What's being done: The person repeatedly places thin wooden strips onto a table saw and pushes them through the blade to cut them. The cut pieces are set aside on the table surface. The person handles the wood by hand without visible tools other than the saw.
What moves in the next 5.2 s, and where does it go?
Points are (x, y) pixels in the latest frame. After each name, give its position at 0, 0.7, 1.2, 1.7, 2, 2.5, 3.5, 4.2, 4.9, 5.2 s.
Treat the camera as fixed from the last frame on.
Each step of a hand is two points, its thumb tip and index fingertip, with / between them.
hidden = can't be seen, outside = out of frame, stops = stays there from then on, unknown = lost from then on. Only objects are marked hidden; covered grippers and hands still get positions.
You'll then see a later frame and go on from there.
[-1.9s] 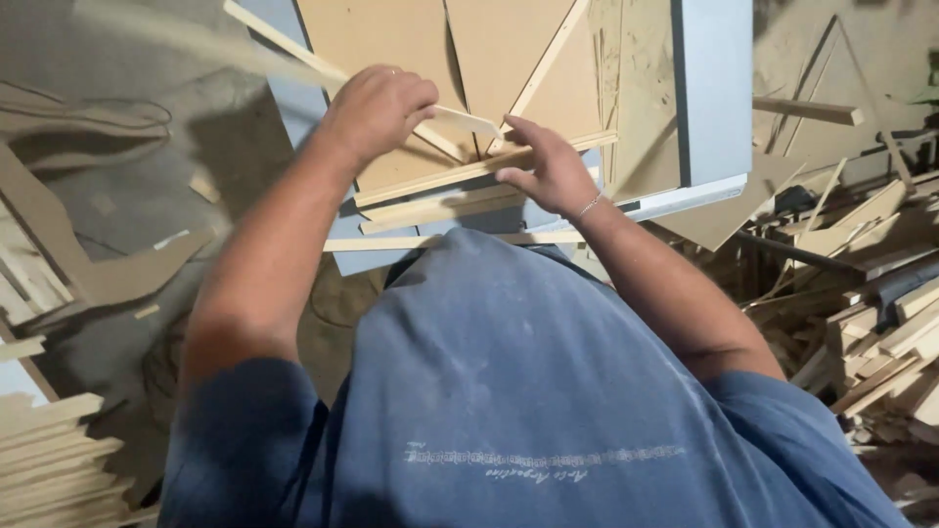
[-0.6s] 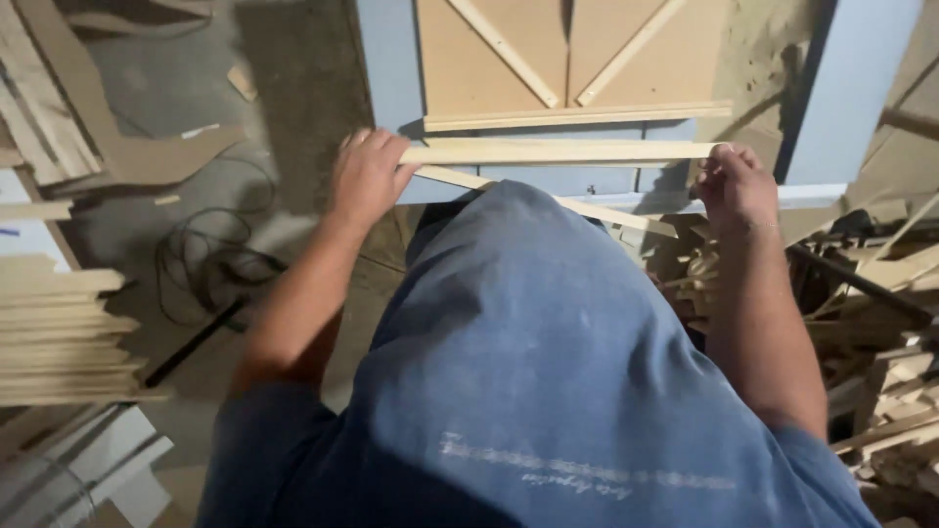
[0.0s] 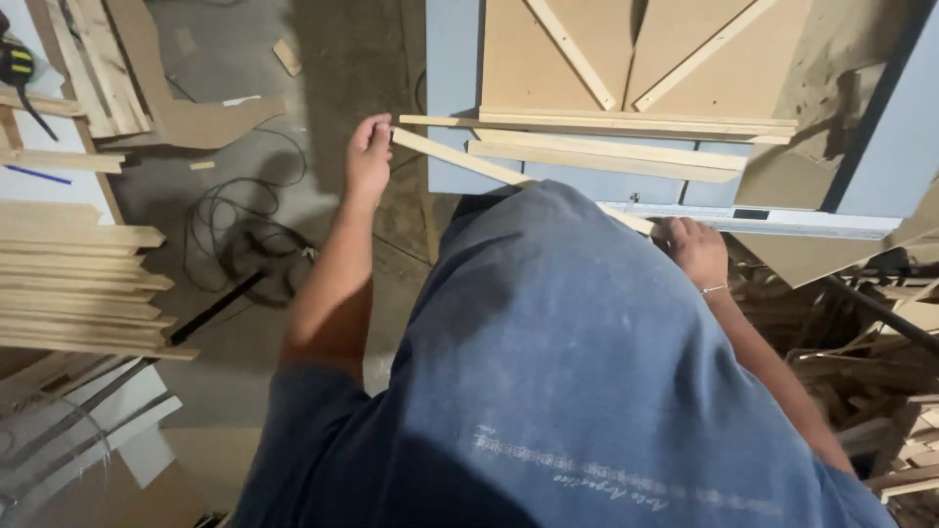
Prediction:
wooden miter sled: (638, 59) (638, 59) (638, 59) (638, 59) (638, 59) (652, 7) (656, 11) (652, 1) outside outside
mitered wooden strip: (531, 182) (879, 101) outside outside outside outside outside outside outside outside
left hand: (381, 127)/(383, 119) (618, 123)/(611, 123) (597, 123)/(589, 120) (621, 123)/(613, 105) (625, 133)/(618, 107) (629, 128)/(622, 92) (573, 129)/(563, 108) (572, 111)/(564, 90) (587, 57)/(564, 32) (589, 102)/(563, 81)
right hand: (660, 241)/(674, 231) (704, 121)/(711, 108) outside (725, 15)/(712, 10) (730, 16)/(741, 14) (718, 28)/(705, 21) (710, 41)/(717, 28) (707, 20)/(716, 10) outside (719, 4)/(720, 6)

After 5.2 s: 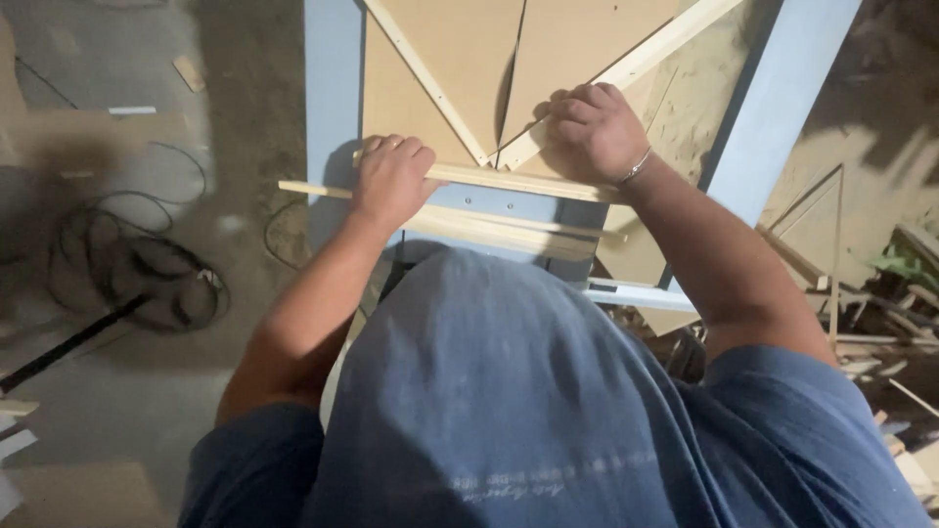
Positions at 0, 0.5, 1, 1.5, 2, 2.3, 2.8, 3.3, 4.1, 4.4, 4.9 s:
wooden miter sled: (506, 88) (498, 132) (498, 132) (498, 132) (498, 132) (498, 132) (498, 132) (498, 132) (493, 135) (492, 129) (493, 122)
mitered wooden strip: (624, 76) (607, 111) (606, 113) (605, 119) (604, 121) (596, 125) (601, 118) (587, 121) (577, 119) (576, 108) (576, 101)
left hand: (448, 189)/(421, 170) (467, 181)/(458, 193) (490, 188)/(488, 184) (484, 177)/(491, 184) (486, 182)/(493, 185) (538, 192)/(539, 197) (474, 181)/(474, 189) (468, 213)/(451, 193) (446, 210)/(428, 189) (449, 201)/(428, 177) (452, 190)/(428, 165)
right hand: (544, 130)/(542, 133) (542, 147)/(540, 144) (543, 149)/(540, 142) (545, 152)/(543, 145) (556, 145)/(549, 138) (563, 141)/(555, 127) (579, 119)/(580, 114) (560, 130)/(560, 131) (530, 152)/(536, 150) (535, 136)/(539, 136) (540, 125)/(541, 121)

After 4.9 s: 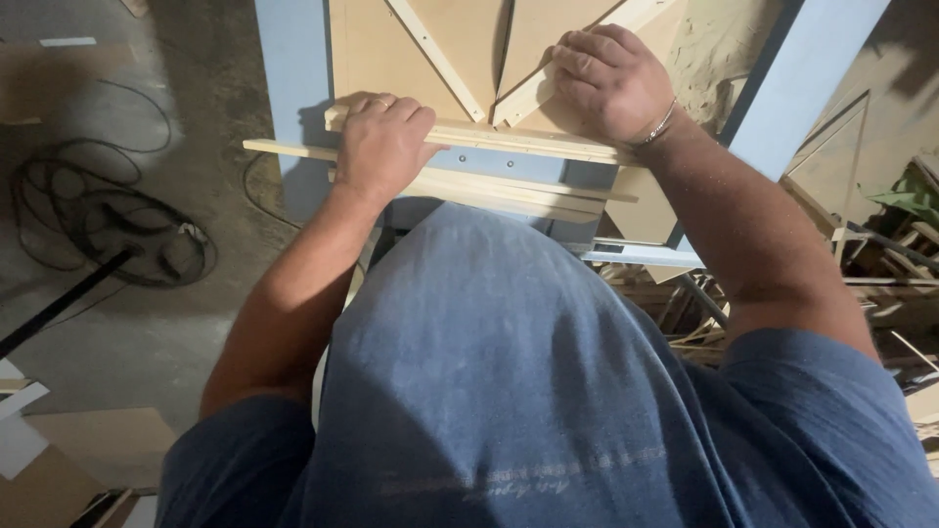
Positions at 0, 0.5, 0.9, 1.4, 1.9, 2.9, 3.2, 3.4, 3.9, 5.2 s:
mitered wooden strip: (599, 48) (597, 39) (598, 38) (596, 34) (596, 37) (596, 36) (598, 34) (598, 34) (598, 25) (631, 64)
left hand: (449, 153)/(420, 126) (447, 146)/(422, 118) (450, 143)/(422, 116) (449, 145)/(421, 117) (449, 142)/(423, 114) (448, 143)/(421, 115) (451, 140)/(421, 111) (451, 138)/(422, 110) (451, 131)/(420, 105) (489, 205)/(472, 159)
right hand: (553, 79)/(555, 74) (553, 65)/(558, 65) (549, 72)/(559, 64) (545, 40)/(547, 51) (551, 31)/(550, 58) (558, 39)/(545, 51) (552, 33)/(543, 49) (551, 33)/(544, 47) (555, 27)/(548, 41) (569, 125)/(555, 114)

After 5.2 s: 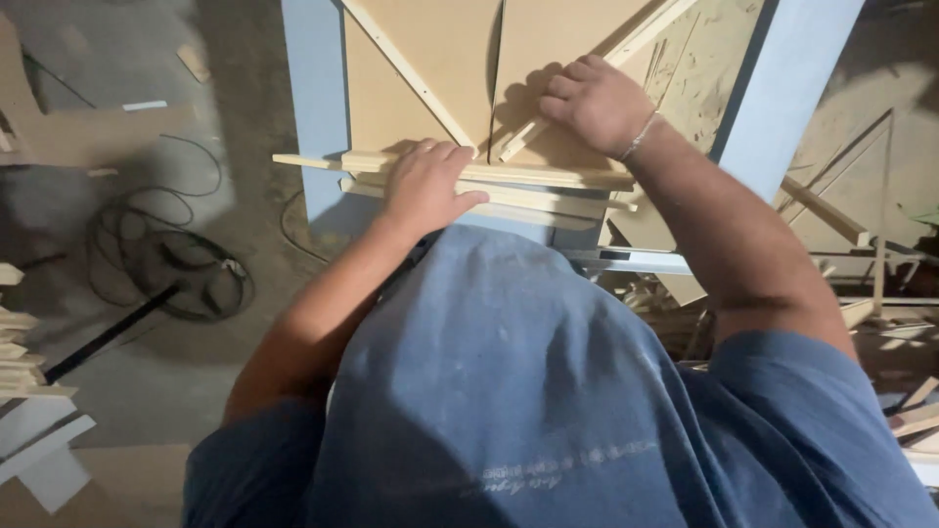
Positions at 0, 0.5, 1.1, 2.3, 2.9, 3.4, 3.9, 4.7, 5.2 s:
wooden miter sled: (494, 85) (497, 83) (497, 83) (497, 83) (497, 83) (497, 83) (495, 79) (501, 57) (502, 32)
mitered wooden strip: (609, 63) (737, 165) (526, 240) (456, 214) stops
shorter wooden strip: (472, 207) (472, 207) (472, 207) (505, 199) (606, 159) (605, 162) (609, 159) (620, 117) (625, 98)
left hand: (486, 199)/(468, 158) (498, 201)/(487, 171) (348, 218)/(349, 213) (350, 195)/(339, 189) (467, 134)/(467, 131) (476, 170)/(475, 136) (467, 166)/(462, 139) (474, 133)/(470, 98) (473, 115)/(472, 80)
right hand: (557, 122)/(542, 112) (592, 198)/(590, 197) (514, 261)/(515, 241) (638, 224)/(656, 230) (555, 149)/(550, 143) (555, 149)/(559, 145) (560, 148)/(565, 143) (568, 103)/(573, 110) (578, 84)/(578, 92)

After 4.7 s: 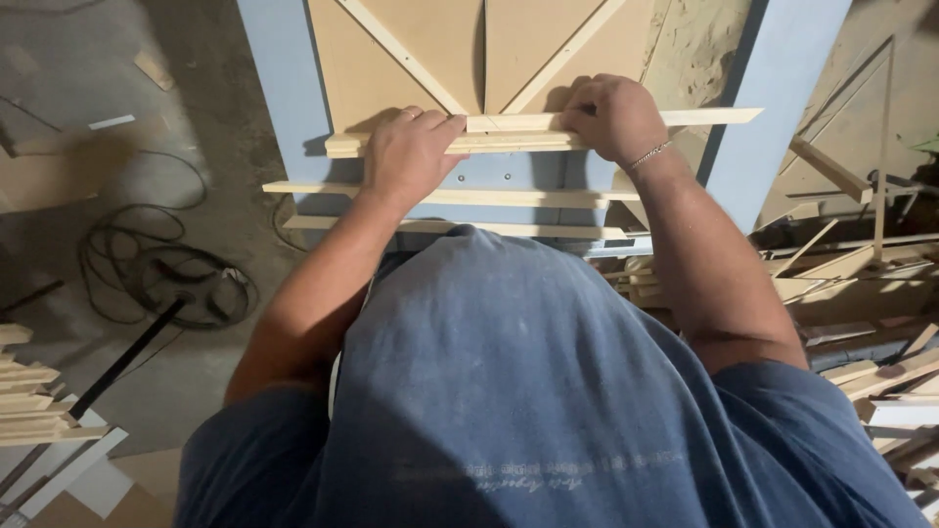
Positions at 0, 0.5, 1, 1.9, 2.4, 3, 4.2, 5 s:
wooden miter sled: (484, 70) (483, 43) (484, 30) (484, 29) (483, 103) (462, 109) stops
shorter wooden strip: (613, 120) (617, 102) (618, 100) (628, 96) (617, 191) (630, 198) (591, 215) (496, 170)
small wood offcut: hidden hidden hidden (479, 190) (479, 190) (479, 190) (157, 149) hidden
left hand: (466, 158)/(458, 124) (463, 139)/(458, 105) (461, 137)/(454, 105) (466, 129)/(441, 112) (476, 212)/(458, 193) (454, 188)/(455, 182) (185, 146)/(163, 138) (371, 241)/(364, 219)
right hand: (559, 118)/(565, 123) (568, 98)/(568, 105) (566, 96)/(567, 102) (569, 93)/(567, 94) (549, 192)/(552, 183) (566, 193)/(568, 184) (541, 199)/(554, 188) (509, 224)/(516, 211)

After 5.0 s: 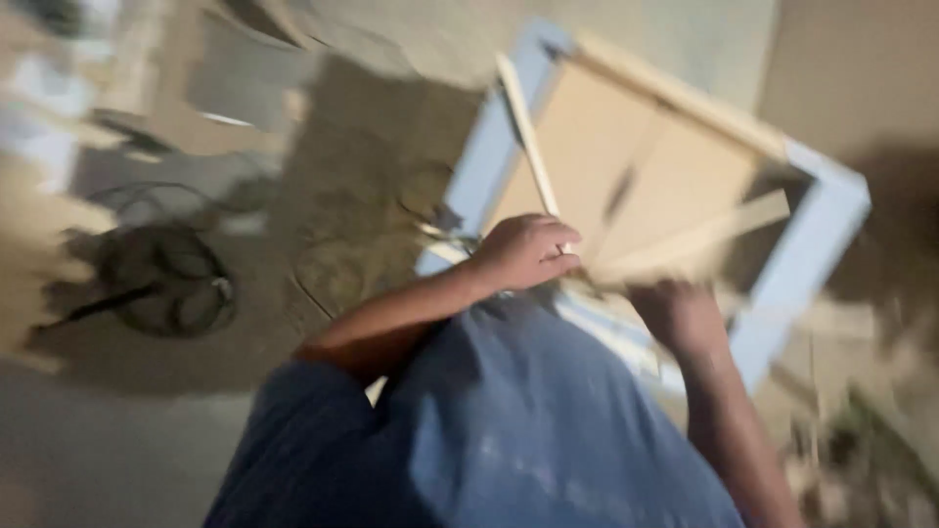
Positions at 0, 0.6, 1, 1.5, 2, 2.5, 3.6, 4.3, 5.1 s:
wooden miter sled: (624, 191) (624, 191) (624, 191) (624, 191) (624, 227) (627, 214) stops
shorter wooden strip: (675, 246) (578, 177) (575, 179) (567, 185) (572, 191) (579, 179) (582, 177) (592, 175) (592, 176)
left hand: (570, 257)/(573, 240) (601, 228)/(587, 236) (588, 229)/(578, 218) (579, 237)/(587, 224) (583, 233)/(591, 220) (587, 218)/(599, 198) (591, 215)/(601, 195) (597, 208)/(608, 188) (596, 200)/(605, 183)
right hand: (636, 299)/(639, 294) (622, 276)/(623, 267) (606, 270)/(602, 276) (634, 292)/(642, 287) (652, 290)/(649, 283) (652, 275)/(655, 266) (655, 268)/(656, 260) (656, 265)/(658, 257) (659, 259)/(661, 251)

